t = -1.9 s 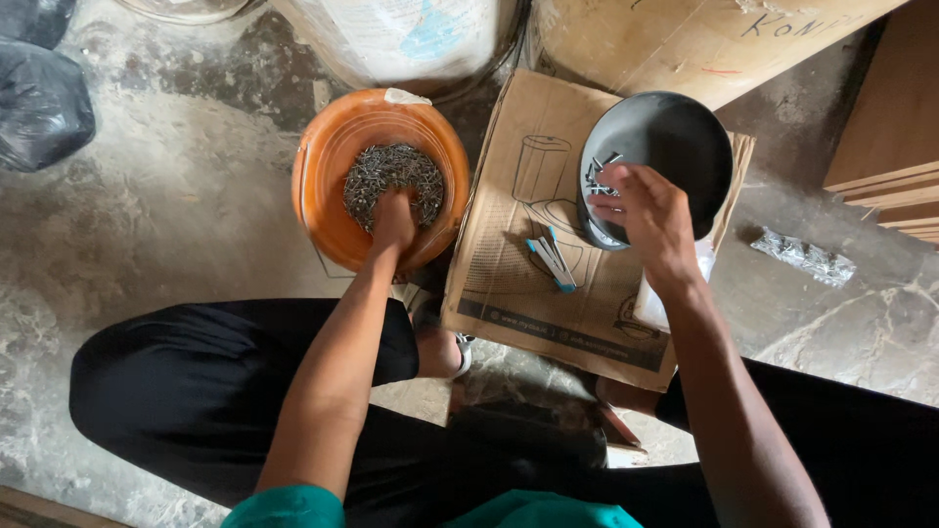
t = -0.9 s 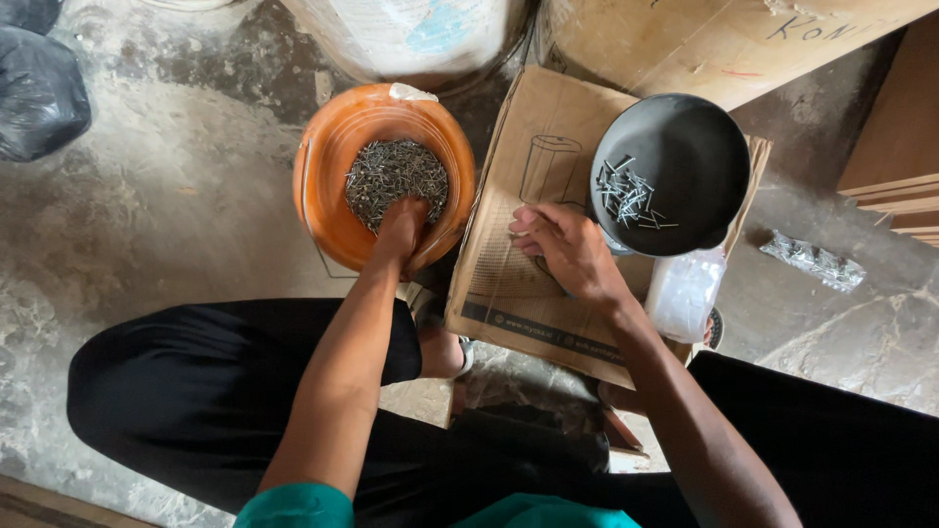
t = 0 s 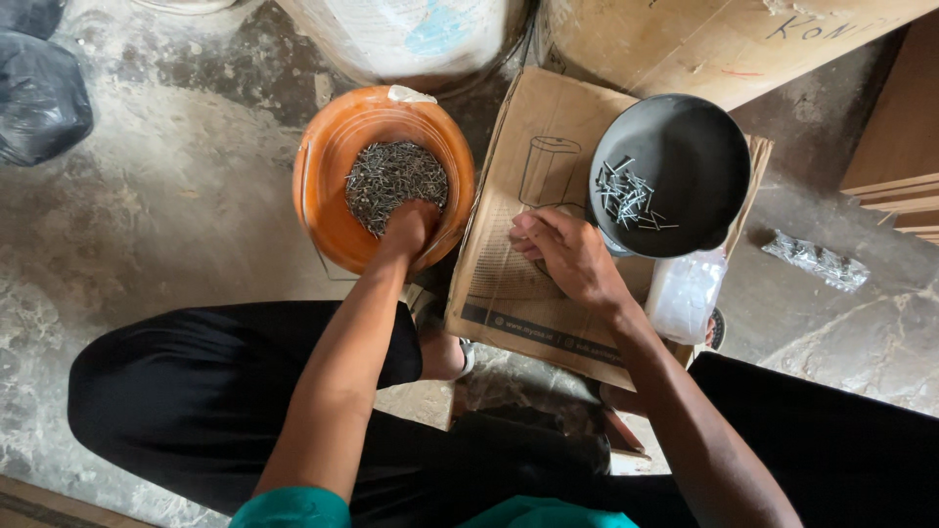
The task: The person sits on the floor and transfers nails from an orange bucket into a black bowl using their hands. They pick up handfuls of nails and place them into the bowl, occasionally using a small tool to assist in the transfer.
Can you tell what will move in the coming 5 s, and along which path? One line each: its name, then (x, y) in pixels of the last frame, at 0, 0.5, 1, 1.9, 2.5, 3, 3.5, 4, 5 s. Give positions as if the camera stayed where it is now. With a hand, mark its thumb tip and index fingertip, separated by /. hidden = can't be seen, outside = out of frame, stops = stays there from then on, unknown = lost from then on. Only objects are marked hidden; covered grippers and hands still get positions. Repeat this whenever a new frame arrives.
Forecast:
left hand: (433, 227)/(434, 235) (428, 233)/(425, 235) (421, 212)/(423, 219) (622, 193)/(642, 186) (469, 132)/(474, 131) (416, 215)/(410, 205) (414, 217)/(414, 213) (420, 221)/(422, 226) (413, 223)/(416, 225)
right hand: (523, 221)/(513, 224) (522, 221)/(512, 229) (524, 222)/(515, 228) (642, 167)/(614, 167) (653, 185)/(643, 185) (612, 203)/(618, 189) (593, 227)/(597, 211) (583, 221)/(602, 194) (602, 225)/(594, 196)

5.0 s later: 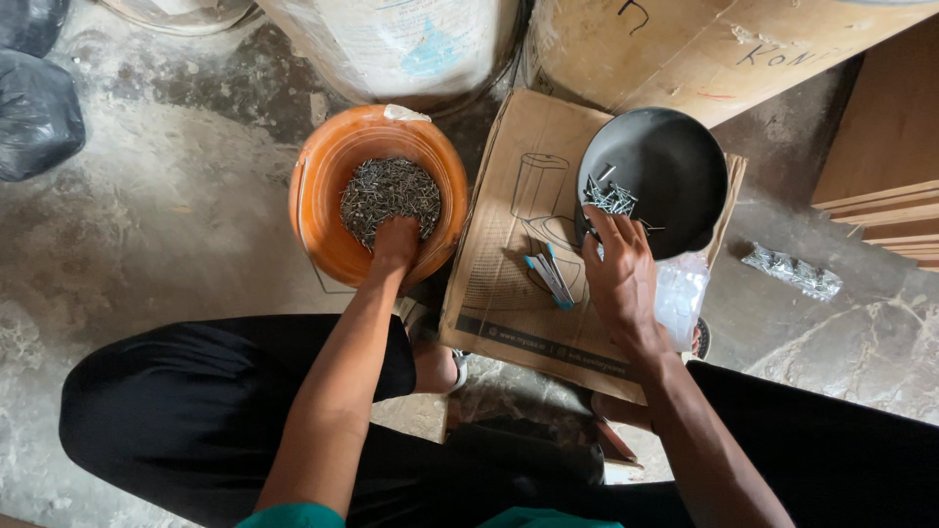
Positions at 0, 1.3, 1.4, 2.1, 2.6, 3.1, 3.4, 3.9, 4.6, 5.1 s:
handful of silver nails: (609, 198) (609, 198) (609, 198) (609, 198) (609, 198) (652, 212) (644, 220) (643, 208) (653, 214) (693, 177)
left hand: (407, 238)/(410, 240) (405, 234)/(404, 228) (403, 237)/(401, 229) (429, 165)/(425, 170) (616, 193)/(630, 166) (640, 199)/(650, 193) (618, 198)/(625, 192) (621, 195)/(638, 187) (638, 166)/(645, 159) (688, 154)/(683, 175)
right hand: (592, 236)/(585, 209) (559, 274)/(557, 263) (575, 279)/(571, 270) (645, 237)/(655, 204) (641, 223)/(650, 199) (647, 223)/(650, 197) (640, 243)/(662, 190) (625, 226)/(640, 201) (638, 208)/(649, 195) (663, 174)/(671, 165)

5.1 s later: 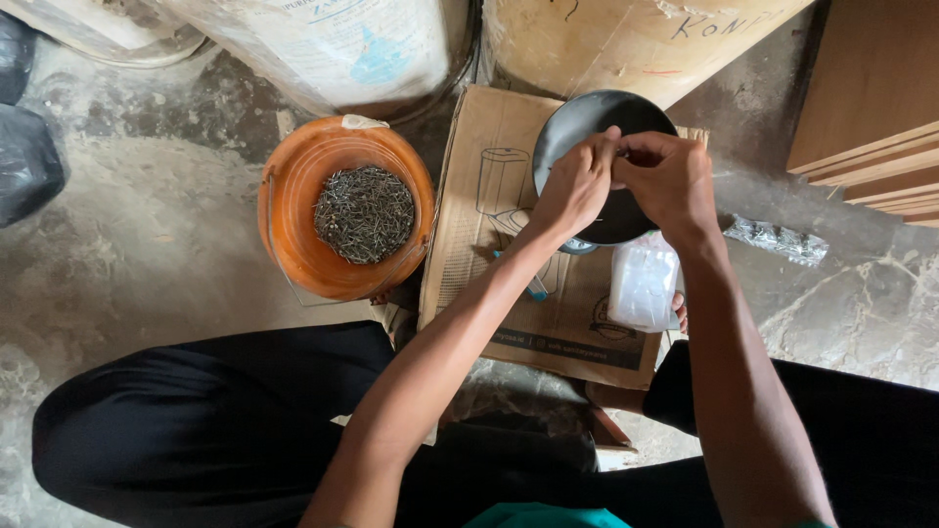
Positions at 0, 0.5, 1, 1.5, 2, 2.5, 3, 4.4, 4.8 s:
handful of silver nails: (619, 158) (603, 195) (606, 202) (590, 207) (592, 198) (600, 208) (601, 205) (636, 180) (643, 177)
left hand: (618, 136)/(623, 157) (590, 182)/(598, 167) (586, 196)/(597, 192) (578, 185)/(588, 186) (564, 200)/(575, 192) (568, 204)/(574, 203) (580, 194)/(591, 193) (627, 158)/(627, 163) (586, 216)/(604, 200)
right hand: (602, 158)/(610, 148) (593, 197)/(601, 182) (584, 230)/(609, 181) (586, 216)/(591, 200) (580, 205)/(587, 202) (592, 216)/(593, 196) (590, 222)/(605, 192) (646, 147)/(644, 170) (655, 142)/(634, 160)

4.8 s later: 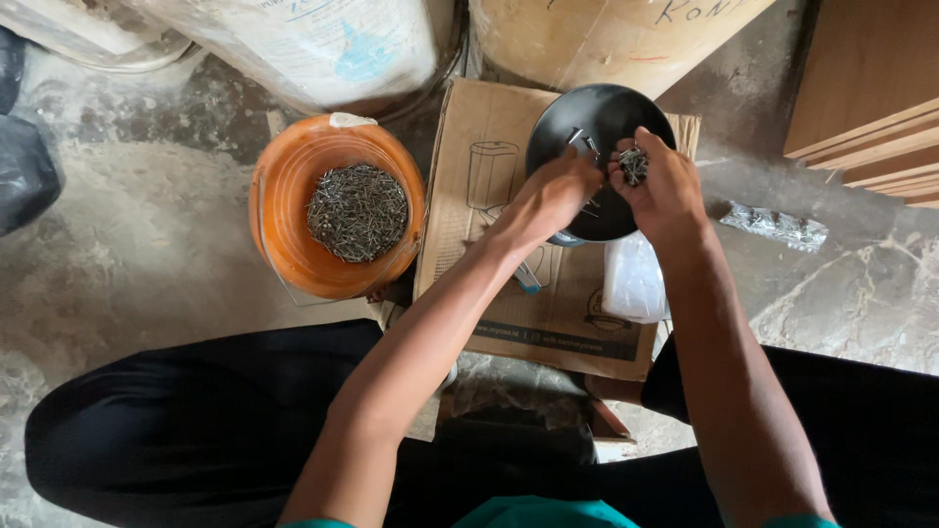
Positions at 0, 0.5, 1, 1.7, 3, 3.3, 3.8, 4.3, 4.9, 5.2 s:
handful of silver nails: (631, 164) (629, 171) (630, 167) (630, 174) (647, 180) (644, 179) (642, 178) (635, 178) (626, 187) (631, 187)
left hand: (577, 206)/(595, 190) (583, 183)/(591, 181) (575, 152)/(603, 109) (601, 159)/(594, 175) (604, 160)/(607, 160) (595, 198)/(597, 189) (595, 207)/(601, 211) (625, 170)/(639, 166) (571, 279)/(575, 247) (574, 275)/(576, 246)
right hand: (642, 129)/(622, 147) (636, 133)/(618, 152) (641, 139)/(631, 144) (640, 141)/(622, 153) (660, 143)/(640, 156) (658, 142)/(637, 157) (654, 143)/(633, 156) (652, 142)/(628, 158) (630, 156)/(616, 169) (640, 155)/(623, 167)

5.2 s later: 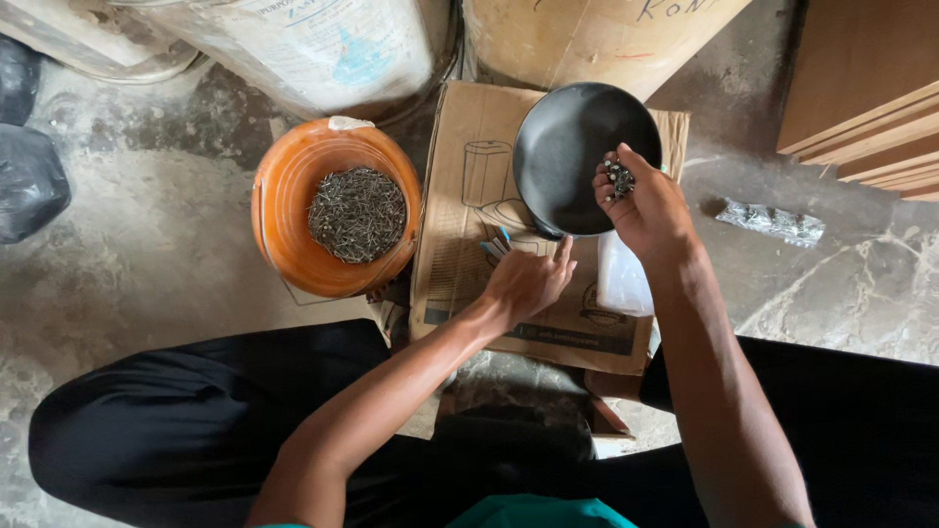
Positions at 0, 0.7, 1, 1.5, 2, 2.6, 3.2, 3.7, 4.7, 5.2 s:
handful of silver nails: (618, 177) (615, 188) (610, 191) (613, 188) (614, 192) (618, 189) (611, 187) stops
right hand: (625, 146)/(610, 159) (619, 154)/(604, 168) (613, 159)/(599, 172) (616, 158)/(603, 170) (618, 162)/(604, 173) (620, 159)/(607, 170) (615, 156)/(601, 169) (615, 156)/(602, 171) (606, 153)/(594, 165) (614, 156)/(604, 170)

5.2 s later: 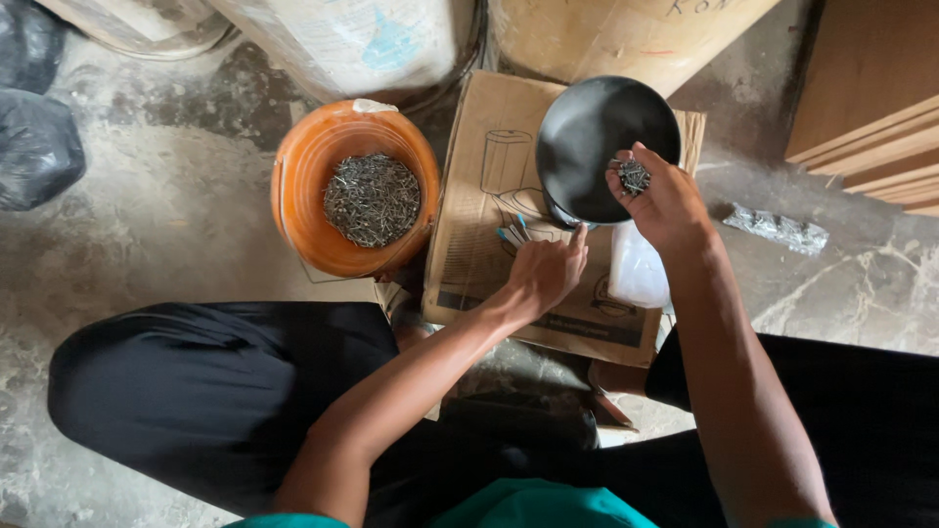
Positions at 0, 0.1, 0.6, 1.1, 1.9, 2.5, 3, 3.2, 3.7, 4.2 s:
handful of silver nails: (632, 176) (634, 177) (639, 174) (648, 169) (623, 152) (583, 156) stops
left hand: (583, 253)/(585, 231) (582, 253)/(584, 234) (592, 241)/(570, 258) (607, 157)/(617, 133) (449, 119)/(455, 126) (394, 214)/(390, 193) (406, 213)/(396, 203) (405, 210)/(395, 203) (400, 217)/(399, 214) (368, 165)/(373, 166)
right hand: (638, 142)/(627, 156) (641, 143)/(631, 157) (642, 142)/(630, 151) (654, 133)/(640, 144) (611, 156)/(618, 140) (452, 192)/(443, 183) (436, 217)/(426, 211) stops

